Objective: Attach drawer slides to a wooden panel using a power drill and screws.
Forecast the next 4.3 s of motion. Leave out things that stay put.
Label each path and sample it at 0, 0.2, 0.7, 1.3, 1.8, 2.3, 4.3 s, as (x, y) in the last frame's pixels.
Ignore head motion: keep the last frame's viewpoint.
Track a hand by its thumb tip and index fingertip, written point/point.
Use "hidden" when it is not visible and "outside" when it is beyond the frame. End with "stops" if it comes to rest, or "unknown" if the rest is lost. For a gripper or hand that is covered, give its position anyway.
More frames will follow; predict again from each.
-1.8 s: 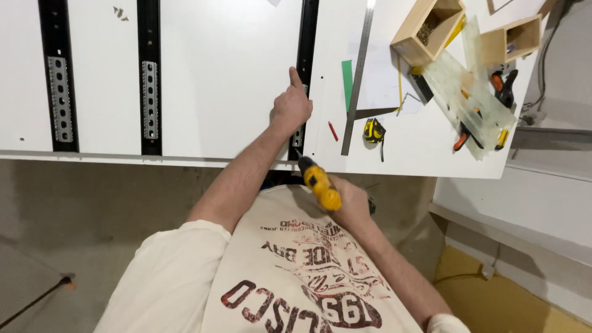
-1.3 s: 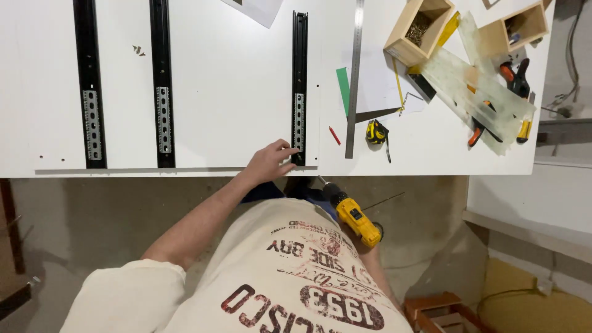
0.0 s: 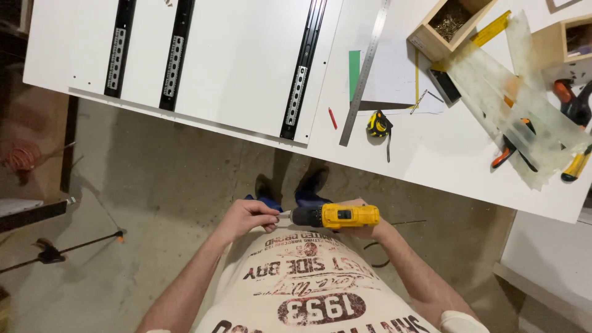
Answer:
yellow cordless drill: (339, 216) (335, 216) (319, 245) (347, 250) (341, 238) (354, 216) (304, 206)
black drawer slide: (304, 60) (304, 60) (304, 60) (303, 62) (298, 73) (305, 64) (303, 69)
left hand: (275, 222)/(277, 214) (271, 227)/(271, 216) (252, 186)/(254, 185) (292, 98)/(295, 91) (286, 135)/(288, 115) (295, 116)/(296, 95) (299, 68)/(304, 59)
right hand: (333, 226)/(332, 220) (326, 233)/(329, 230) (297, 252)/(303, 263) (334, 256)/(334, 242) (333, 244)/(333, 230) (340, 223)/(341, 213) (316, 218)/(296, 201)

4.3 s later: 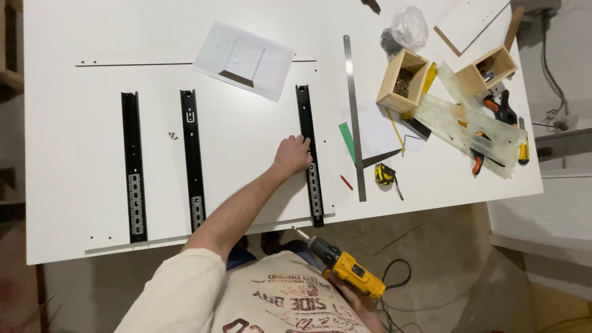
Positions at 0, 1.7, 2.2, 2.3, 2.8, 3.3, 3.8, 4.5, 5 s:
yellow cordless drill: (350, 269) (259, 277) (280, 261) (281, 259) (232, 232) (207, 223) (114, 130) (111, 101) (110, 101)
black drawer slide: (134, 166) (129, 185) stops
small metal screw: hidden hidden hidden hidden (154, 193) (123, 200) (121, 141) (137, 126) (139, 126)
left hand: (306, 155)/(306, 146) (149, 181)/(141, 156) (166, 146)/(168, 143) (173, 136)/(175, 135) (144, 182)/(148, 182) (115, 198)/(120, 196) (122, 145)/(122, 140) (135, 126)/(140, 124) (139, 126)/(142, 124)
right hand: (367, 276)/(340, 267) (242, 290)/(246, 281) (280, 262)/(271, 258) (285, 261)/(264, 256) (213, 241)/(220, 236) (187, 223)/(203, 226) (107, 160)/(139, 151) (124, 119)/(135, 116) (123, 121)/(134, 117)

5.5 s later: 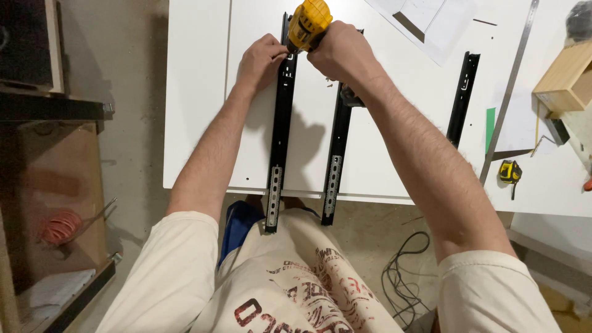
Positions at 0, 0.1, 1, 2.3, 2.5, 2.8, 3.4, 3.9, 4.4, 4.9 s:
yellow cordless drill: (308, 24) (307, 25) (316, 18) (415, 202) (419, 202) (405, 188) (410, 181) (418, 178) (434, 165) (406, 42)
small metal screw: hidden hidden hidden hidden hidden hidden hidden (356, 130) (360, 131) (354, 57)
left hand: (285, 54)/(290, 54) (285, 54)/(289, 53) (324, 4)/(323, 17) (320, 81)/(317, 75) (317, 82)/(315, 79) (316, 86)/(314, 84) (311, 96)/(312, 95) (353, 132)/(355, 122) (354, 134)/(360, 127) (351, 66)/(357, 55)
right hand: (317, 55)/(321, 53) (319, 56)/(319, 54) (326, 50)/(324, 57) (392, 208)/(392, 221) (397, 207)/(397, 224) (381, 197)/(382, 204) (387, 186)/(386, 202) (394, 186)/(399, 202) (410, 174)/(417, 189) (398, 74)/(413, 77)

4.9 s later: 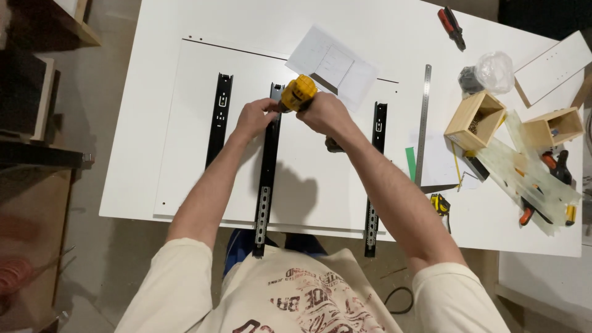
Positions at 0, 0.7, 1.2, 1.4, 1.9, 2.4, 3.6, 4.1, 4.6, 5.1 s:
yellow cordless drill: (299, 93) (289, 90) (290, 90) (289, 91) (290, 93) (292, 93) (337, 203) (380, 223) (439, 215) (478, 190)
left hand: (277, 116)/(280, 107) (271, 114)/(275, 107) (271, 114)/(275, 107) (271, 114)/(275, 107) (270, 113)/(275, 107) (261, 107)/(267, 97) (261, 124)/(259, 117) (256, 120)/(252, 118) (389, 184)/(394, 178) (399, 177)/(407, 170)
right hand: (295, 116)/(312, 120) (296, 110)/(301, 110) (296, 110)/(301, 110) (295, 109)/(301, 110) (299, 113)/(303, 111) (300, 110)/(305, 114) (322, 209)/(329, 211) (370, 228)/(370, 227) (426, 225)/(429, 222) (464, 204)/(468, 204)

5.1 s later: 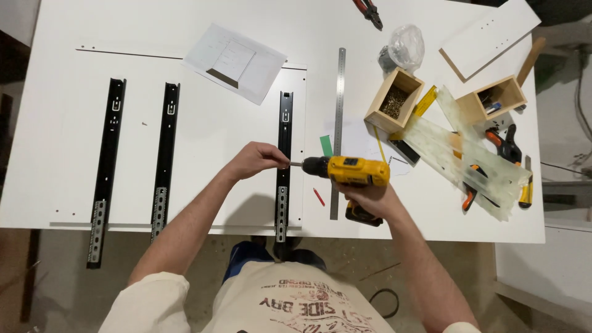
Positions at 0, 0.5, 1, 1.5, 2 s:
yellow cordless drill: (350, 171) (297, 98) stops
small metal screw: (288, 163) (287, 119) stops
left hand: (285, 166)/(290, 158) (285, 118)/(288, 110) stops
right hand: (334, 188)/(343, 188) (296, 113)/(310, 117) (298, 114)/(310, 117) (298, 113)/(311, 118) (305, 111)/(308, 117)

